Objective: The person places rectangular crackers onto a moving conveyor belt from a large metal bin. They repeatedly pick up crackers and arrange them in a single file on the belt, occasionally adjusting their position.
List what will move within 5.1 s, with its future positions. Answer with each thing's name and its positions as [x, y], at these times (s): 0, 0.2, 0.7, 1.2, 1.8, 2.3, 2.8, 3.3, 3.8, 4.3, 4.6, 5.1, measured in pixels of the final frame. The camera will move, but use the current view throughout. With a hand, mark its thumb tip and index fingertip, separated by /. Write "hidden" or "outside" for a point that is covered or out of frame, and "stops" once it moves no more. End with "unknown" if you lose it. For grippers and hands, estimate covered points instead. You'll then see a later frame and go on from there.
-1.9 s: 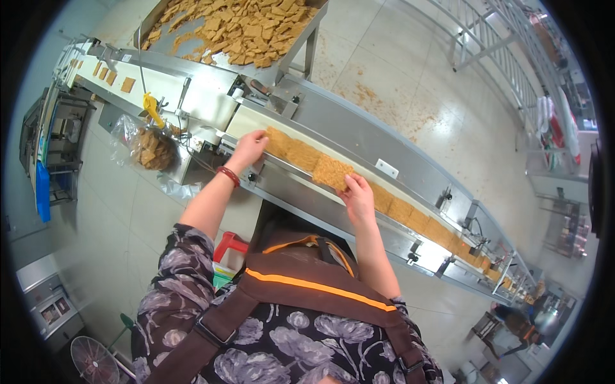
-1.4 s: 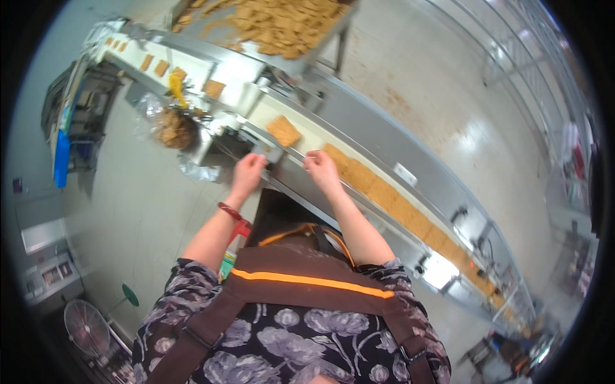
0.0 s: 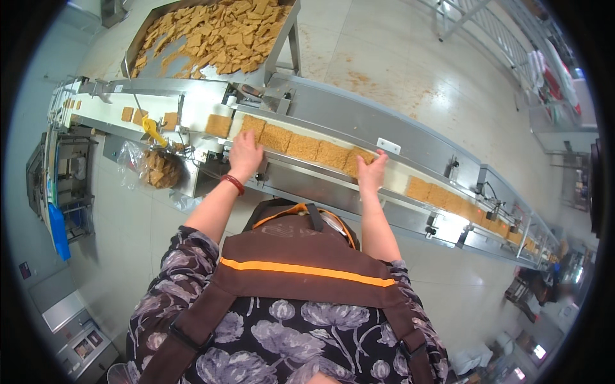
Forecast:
rectangular golden cracker: [359, 161] [391, 177] hidden hidden hidden hidden hidden hidden hidden hidden hidden hidden
rectangular golden cracker: hidden hidden hidden [356, 161] [391, 178] [412, 179] [440, 195] hidden hidden hidden hidden hidden
left hand: [263, 147]/[254, 135] [269, 146]/[253, 134] [320, 167]/[319, 149] [310, 169]/[311, 150] [338, 180]/[341, 160] [338, 179]/[340, 159] [289, 174]/[286, 161] [258, 176]/[259, 165] [278, 175]/[277, 171] [261, 156]/[260, 156] [250, 116]/[251, 116] [226, 44]/[227, 41]
right hand: [361, 157]/[378, 154] [395, 174]/[404, 173] [375, 177]/[379, 173] [366, 162]/[373, 159] [399, 178]/[404, 176] [409, 191]/[412, 189] [441, 206]/[442, 198] [410, 201]/[415, 199] [404, 174]/[405, 178] [361, 133]/[364, 137] [302, 107]/[308, 110] [272, 51]/[277, 45]

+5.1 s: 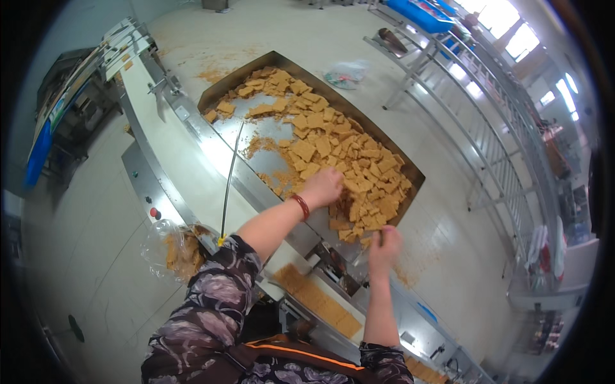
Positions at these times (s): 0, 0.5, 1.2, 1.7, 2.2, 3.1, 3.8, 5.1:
left hand: [338, 186]/[338, 179] [338, 120]/[324, 114] [312, 119]/[310, 112] [326, 136]/[326, 133] [359, 135]/[359, 134] [313, 152]/[294, 146] [349, 305]/[356, 297] [329, 328]/[329, 321]
right hand: [378, 235]/[386, 232] [392, 220]/[397, 214] [393, 221]/[398, 214] [394, 221]/[397, 215] [392, 219]/[396, 214] [370, 326]/[376, 325] [373, 348]/[373, 347] [420, 357]/[419, 359]

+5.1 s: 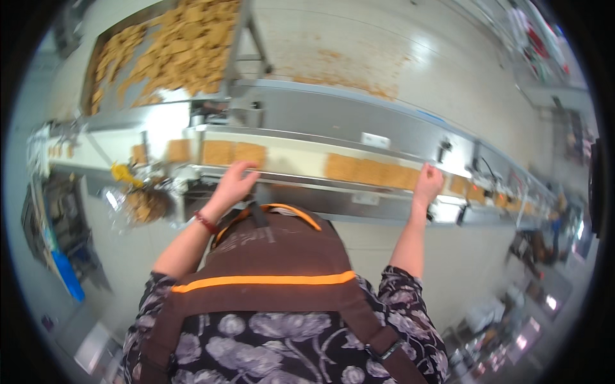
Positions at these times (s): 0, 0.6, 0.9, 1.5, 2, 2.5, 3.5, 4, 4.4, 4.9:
rectangular golden cracker: hidden hidden hidden hidden hidden hidden hidden [152, 57] [154, 57] [255, 137]
left hand: [256, 174]/[255, 167] [242, 187]/[242, 182] [233, 187]/[234, 180] [176, 82]/[178, 75] [120, 62]/[115, 63] [119, 54]/[111, 57] [144, 55]/[141, 54] [150, 50]/[149, 53] [149, 51]/[152, 47] [242, 137]/[245, 121]
right hand: [424, 167]/[426, 169] [324, 126]/[326, 126] [295, 121]/[298, 120] [260, 40]/[277, 29] [265, 38]/[281, 27] [261, 41]/[278, 31] [255, 41]/[268, 30] [254, 40]/[266, 29] [251, 38]/[264, 33] [320, 157]/[318, 155]

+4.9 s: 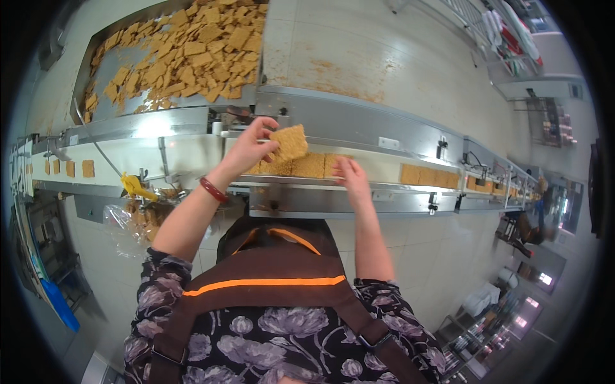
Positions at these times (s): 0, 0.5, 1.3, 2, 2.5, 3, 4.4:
rectangular golden cracker: [289, 143] [421, 171] hidden hidden hidden hidden hidden
left hand: [277, 143]/[277, 127] [332, 177]/[329, 172] [294, 187]/[293, 184] [272, 189]/[273, 187] [287, 194]/[286, 193] [255, 166]/[236, 163] [322, 159]/[317, 146]
right hand: [344, 160]/[339, 159] [424, 172]/[424, 170] [380, 136]/[379, 137] [403, 166]/[403, 167] [394, 148]/[391, 149] [308, 148]/[314, 141] [385, 165]/[391, 160]

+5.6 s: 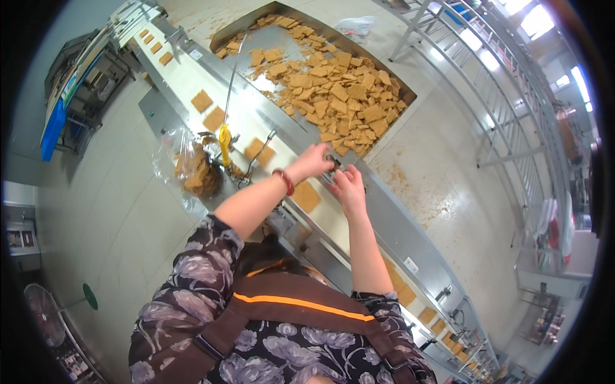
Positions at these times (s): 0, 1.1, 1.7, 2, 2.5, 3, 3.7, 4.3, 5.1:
handful of broken crackers: hidden [360, 109] [198, 106] [159, 155] [188, 165] [192, 166] hidden hidden hidden
left hand: [334, 165]/[331, 149] [361, 104]/[356, 95] [202, 125]/[183, 102] [162, 165]/[152, 155] [181, 164]/[182, 160] [175, 173]/[163, 170] [166, 166]/[165, 170] [163, 151]/[163, 146] [183, 201]/[193, 204]
right hand: [340, 174]/[351, 168] [370, 109]/[362, 107] [209, 106]/[219, 86] [163, 154]/[168, 137] [188, 152]/[190, 154] [203, 165]/[207, 148] [210, 170]/[215, 166] [200, 165]/[204, 158] [301, 265]/[300, 263]

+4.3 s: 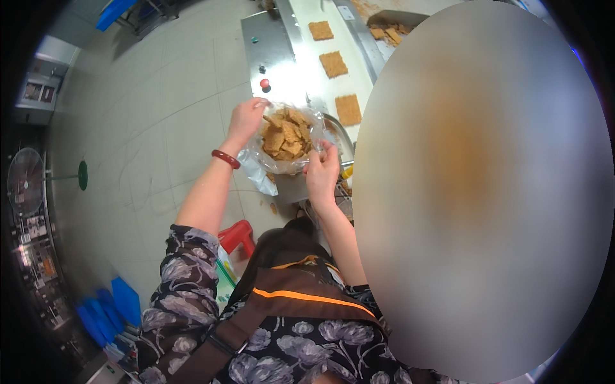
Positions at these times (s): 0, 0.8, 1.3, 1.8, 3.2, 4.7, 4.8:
clear plastic bag of cracker pieces: [286, 137] [301, 162] stops
rectangular golden cracker: hidden hidden hidden hidden outside [328, 321] [329, 319]
left hand: [267, 102]/[266, 94] [248, 157]/[255, 162] [305, 251]/[302, 250] [267, 263]/[263, 263] [296, 363]/[291, 360] [326, 323]/[326, 316] [327, 321]/[328, 314]
right hand: [311, 153]/[317, 144] [345, 292]/[344, 289] [351, 324]/[350, 320] [335, 320]/[334, 316] outside [398, 337]/[396, 337] [396, 338]/[394, 337]

